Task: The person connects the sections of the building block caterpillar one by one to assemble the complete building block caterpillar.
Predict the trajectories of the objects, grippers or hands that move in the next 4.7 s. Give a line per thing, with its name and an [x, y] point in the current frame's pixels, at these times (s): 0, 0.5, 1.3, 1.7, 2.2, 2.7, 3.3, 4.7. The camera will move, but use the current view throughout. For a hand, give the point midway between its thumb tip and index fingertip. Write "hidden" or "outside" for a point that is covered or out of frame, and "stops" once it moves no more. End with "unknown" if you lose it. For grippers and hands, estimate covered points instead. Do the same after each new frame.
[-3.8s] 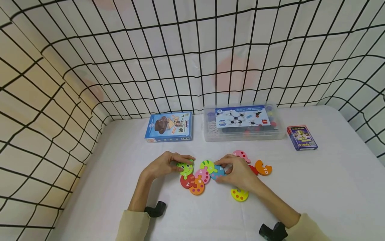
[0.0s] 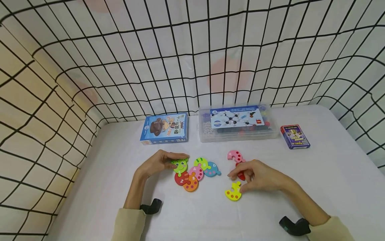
yellow caterpillar section: [234, 193] [231, 191] [227, 190] [225, 192] [225, 193] [223, 185] [223, 188] [224, 172]
right hand: [236, 183] [235, 185] [228, 188] [224, 190] [221, 192] [221, 185] [221, 187] [224, 173]

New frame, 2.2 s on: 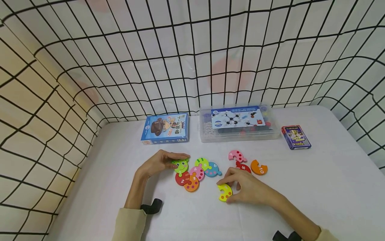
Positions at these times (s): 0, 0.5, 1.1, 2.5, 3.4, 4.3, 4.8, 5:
yellow caterpillar section: [226, 193] [223, 186] [224, 188] [225, 173] [222, 173] [221, 174] stops
right hand: [222, 193] [222, 185] [222, 187] [224, 173] [221, 174] [221, 174] [218, 174] [226, 166]

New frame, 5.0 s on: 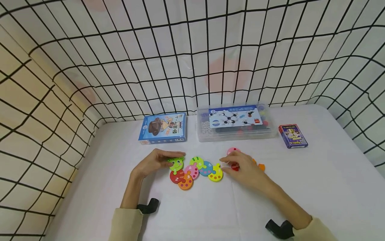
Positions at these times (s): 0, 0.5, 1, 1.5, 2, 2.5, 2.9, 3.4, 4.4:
right hand: [223, 166] [240, 158] [241, 152] [241, 161] [241, 162] [239, 166] [237, 170] [236, 170] [229, 167]

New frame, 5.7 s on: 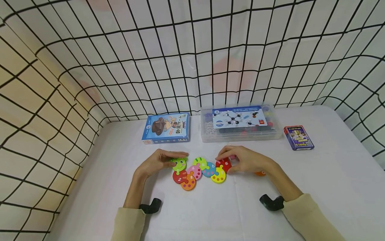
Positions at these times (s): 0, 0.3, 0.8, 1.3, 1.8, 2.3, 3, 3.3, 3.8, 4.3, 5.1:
right hand: [223, 166] [223, 168] [223, 169] [222, 172] [222, 171] [223, 170] [240, 155] [240, 156] [236, 160] [235, 160] [232, 161]

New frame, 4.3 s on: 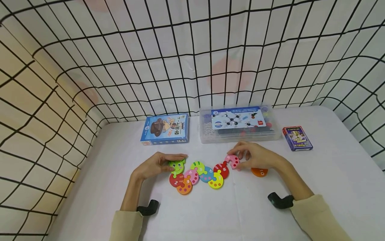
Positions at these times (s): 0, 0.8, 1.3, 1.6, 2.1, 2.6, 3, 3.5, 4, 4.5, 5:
right hand: [234, 161] [231, 162] [228, 161] [227, 162] [226, 162] [226, 162] [225, 163] [225, 164] [225, 164] [225, 164] [231, 158]

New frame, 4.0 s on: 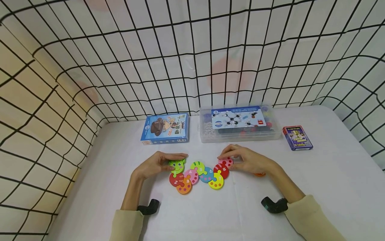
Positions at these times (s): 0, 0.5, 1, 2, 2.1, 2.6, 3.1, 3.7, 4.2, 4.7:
orange number 10 caterpillar tail: [259, 174] [259, 174] [259, 174] [256, 163] [255, 163] [252, 160] [249, 162] [248, 163] [240, 166] [239, 166]
right hand: [225, 163] [225, 164] [231, 158] [260, 159] [260, 159] [258, 156] [248, 160] [246, 163] [238, 165] [237, 166]

